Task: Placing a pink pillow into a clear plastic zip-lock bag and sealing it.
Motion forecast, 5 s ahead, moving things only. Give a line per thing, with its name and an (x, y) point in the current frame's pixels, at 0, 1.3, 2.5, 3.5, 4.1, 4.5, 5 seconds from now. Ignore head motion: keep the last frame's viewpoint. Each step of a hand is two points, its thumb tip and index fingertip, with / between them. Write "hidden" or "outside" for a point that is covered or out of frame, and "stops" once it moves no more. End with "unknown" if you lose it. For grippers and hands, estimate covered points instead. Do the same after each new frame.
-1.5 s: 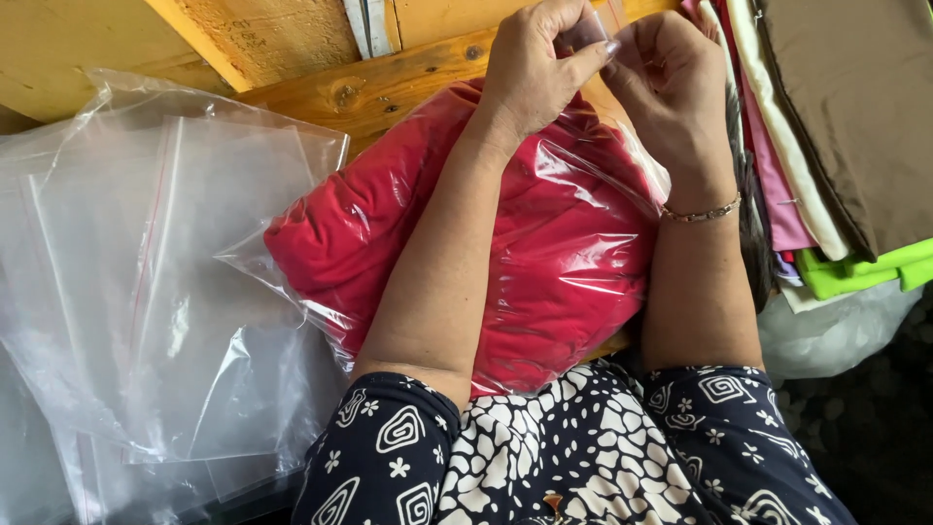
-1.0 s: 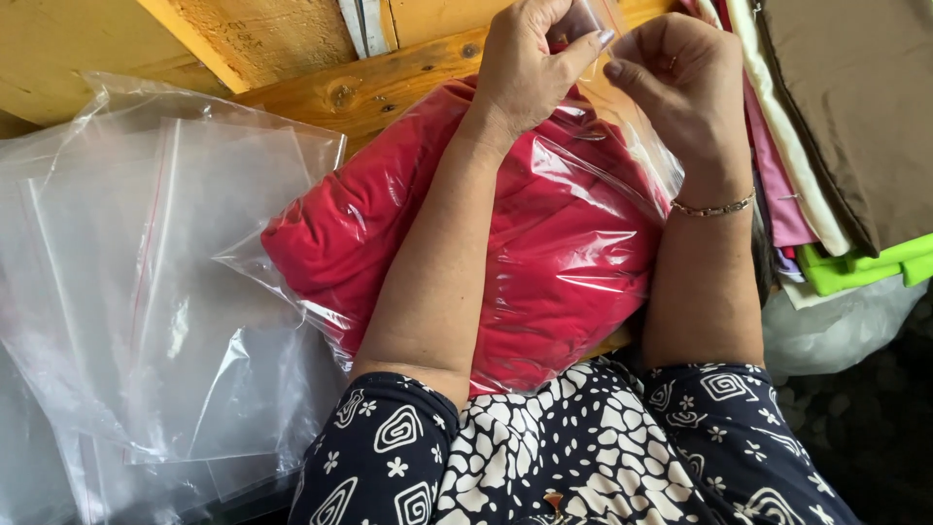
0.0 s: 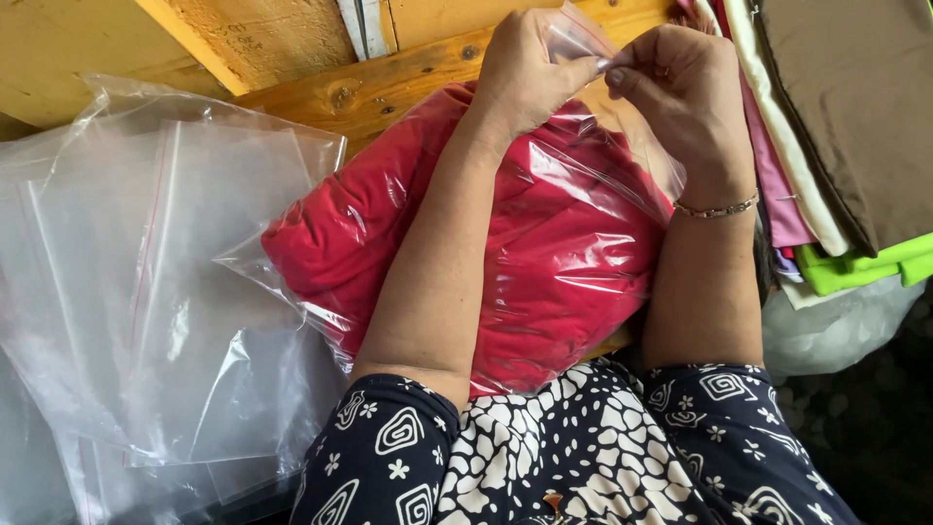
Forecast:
left hand: (612, 61)/(610, 55) (610, 55)/(600, 43) (613, 48)/(608, 48) (623, 57)/(624, 47) (624, 43)/(606, 60) (612, 15)/(570, 53) outside/(555, 52)
right hand: (608, 77)/(616, 77) (653, 111)/(658, 106) (642, 112)/(647, 103) (611, 67)/(633, 79) (612, 62)/(675, 87) (615, 79)/(645, 76) (646, 126)/(667, 139)

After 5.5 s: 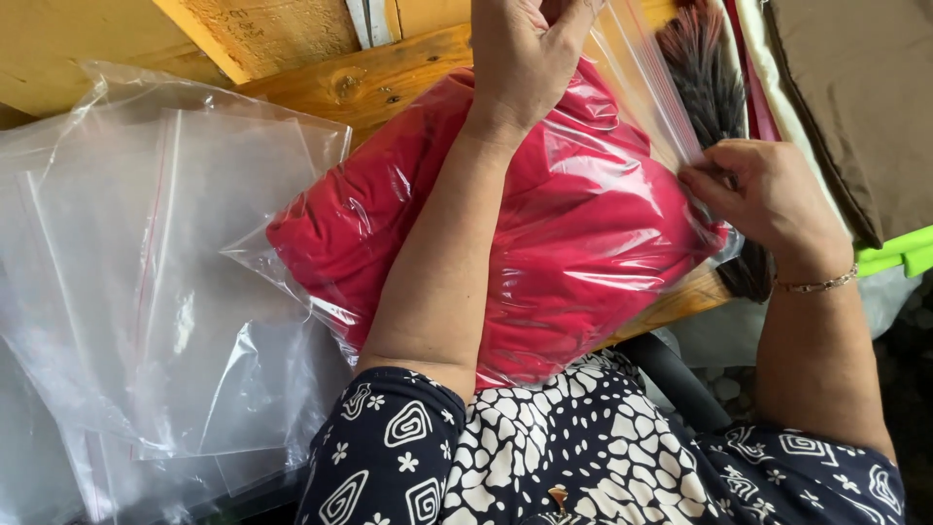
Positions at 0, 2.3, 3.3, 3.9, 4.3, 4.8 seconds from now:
pink pillow in clear zip-lock bag: (501, 219) (497, 199) (505, 193) stops
right hand: (684, 174)/(705, 192) (709, 166)/(716, 186) (766, 204)/(780, 202) (781, 200)/(795, 191) (784, 206)/(789, 166) (766, 176)/(788, 184)

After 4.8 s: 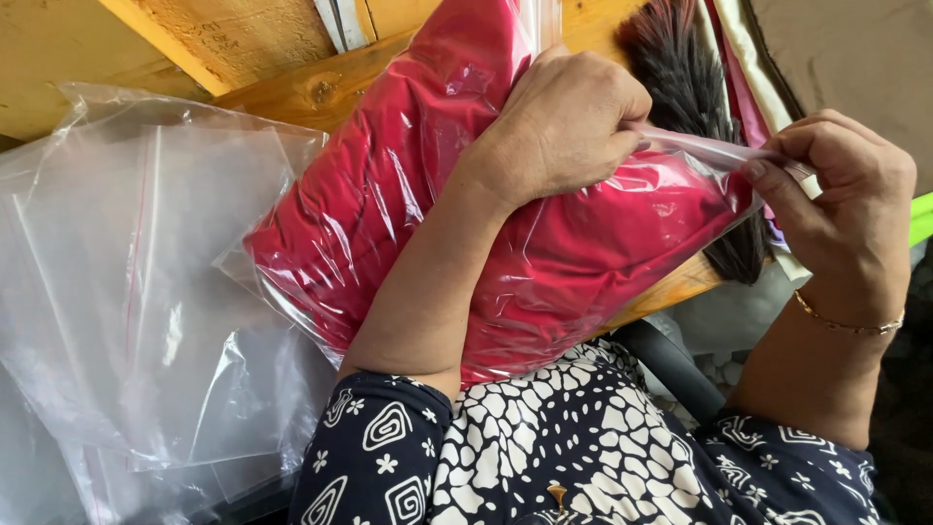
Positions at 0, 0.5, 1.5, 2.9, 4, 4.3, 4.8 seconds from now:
left hand: (618, 120)/(604, 150) (623, 121)/(609, 151) (650, 127)/(630, 147) (603, 92)/(620, 103) (609, 76)/(611, 89) (582, 56)/(579, 77) (562, 62)/(578, 79)
right hand: (746, 159)/(768, 166) (730, 150)/(746, 156) (674, 138)/(684, 149) (661, 102)/(666, 115) (641, 112)/(643, 85) (636, 88)/(648, 111) (624, 69)/(637, 85)

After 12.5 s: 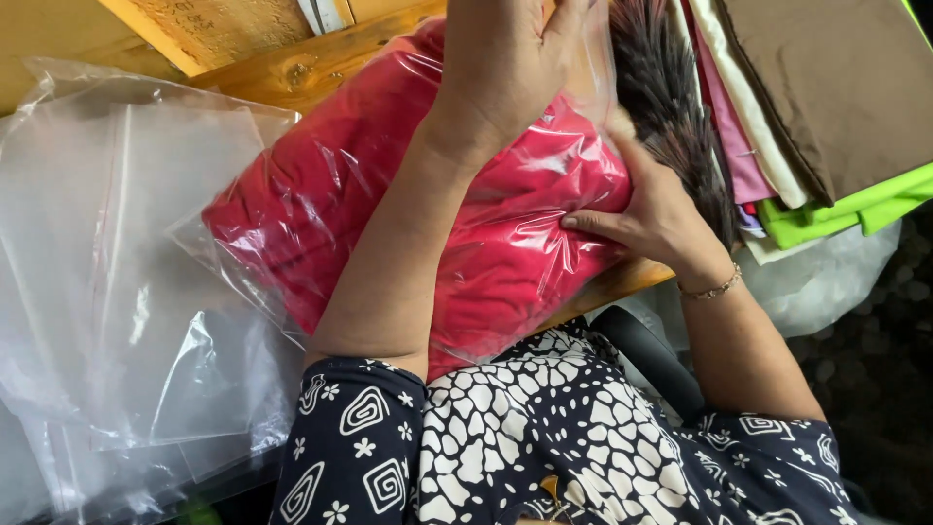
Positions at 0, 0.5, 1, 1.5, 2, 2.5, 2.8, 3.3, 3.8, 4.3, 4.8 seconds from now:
pink pillow in clear zip-lock bag: (445, 193) (481, 178) (464, 205) (441, 197) (438, 183) (443, 178) (445, 183) (444, 162) (440, 159) (430, 174) (422, 172)
right hand: (569, 223)/(595, 146) (656, 163)/(668, 168) (596, 220)/(612, 189) (487, 148)/(501, 74) (486, 136)/(498, 60) (622, 47)/(634, 36) (631, 81)/(627, 99) (634, 92)/(633, 103) (598, 106)/(598, 118) (587, 121)/(593, 130) (587, 115)/(591, 122)

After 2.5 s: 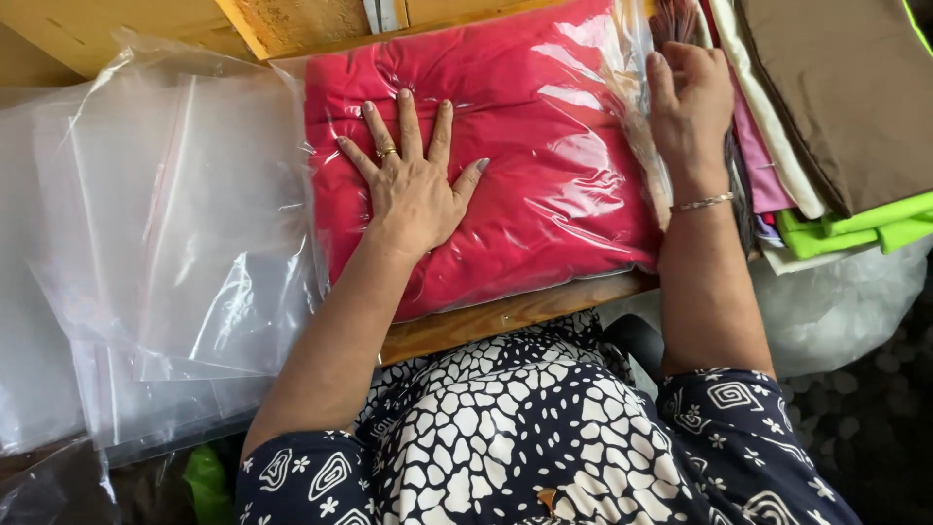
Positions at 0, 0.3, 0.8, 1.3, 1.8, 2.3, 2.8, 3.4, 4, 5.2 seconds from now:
pink pillow in clear zip-lock bag: (478, 160) (479, 166) (481, 147) (477, 145) (466, 158) stops
left hand: (483, 161)/(444, 98) (485, 159)/(444, 94) (488, 117)/(457, 41) (651, 72)/(640, 77) (630, 102)/(600, 116) (607, 102)/(593, 116) (610, 101)/(597, 120) (607, 110)/(592, 129) (629, 115)/(607, 131) (620, 106)/(589, 50)
right hand: (655, 53)/(666, 47) (661, 89)/(656, 106) (663, 101)/(661, 111) (629, 105)/(628, 118) (618, 118)/(623, 127) (617, 113)/(621, 119) (623, 111)/(629, 118) (619, 104)/(616, 119) (640, 92)/(644, 113) (654, 117)/(669, 101)

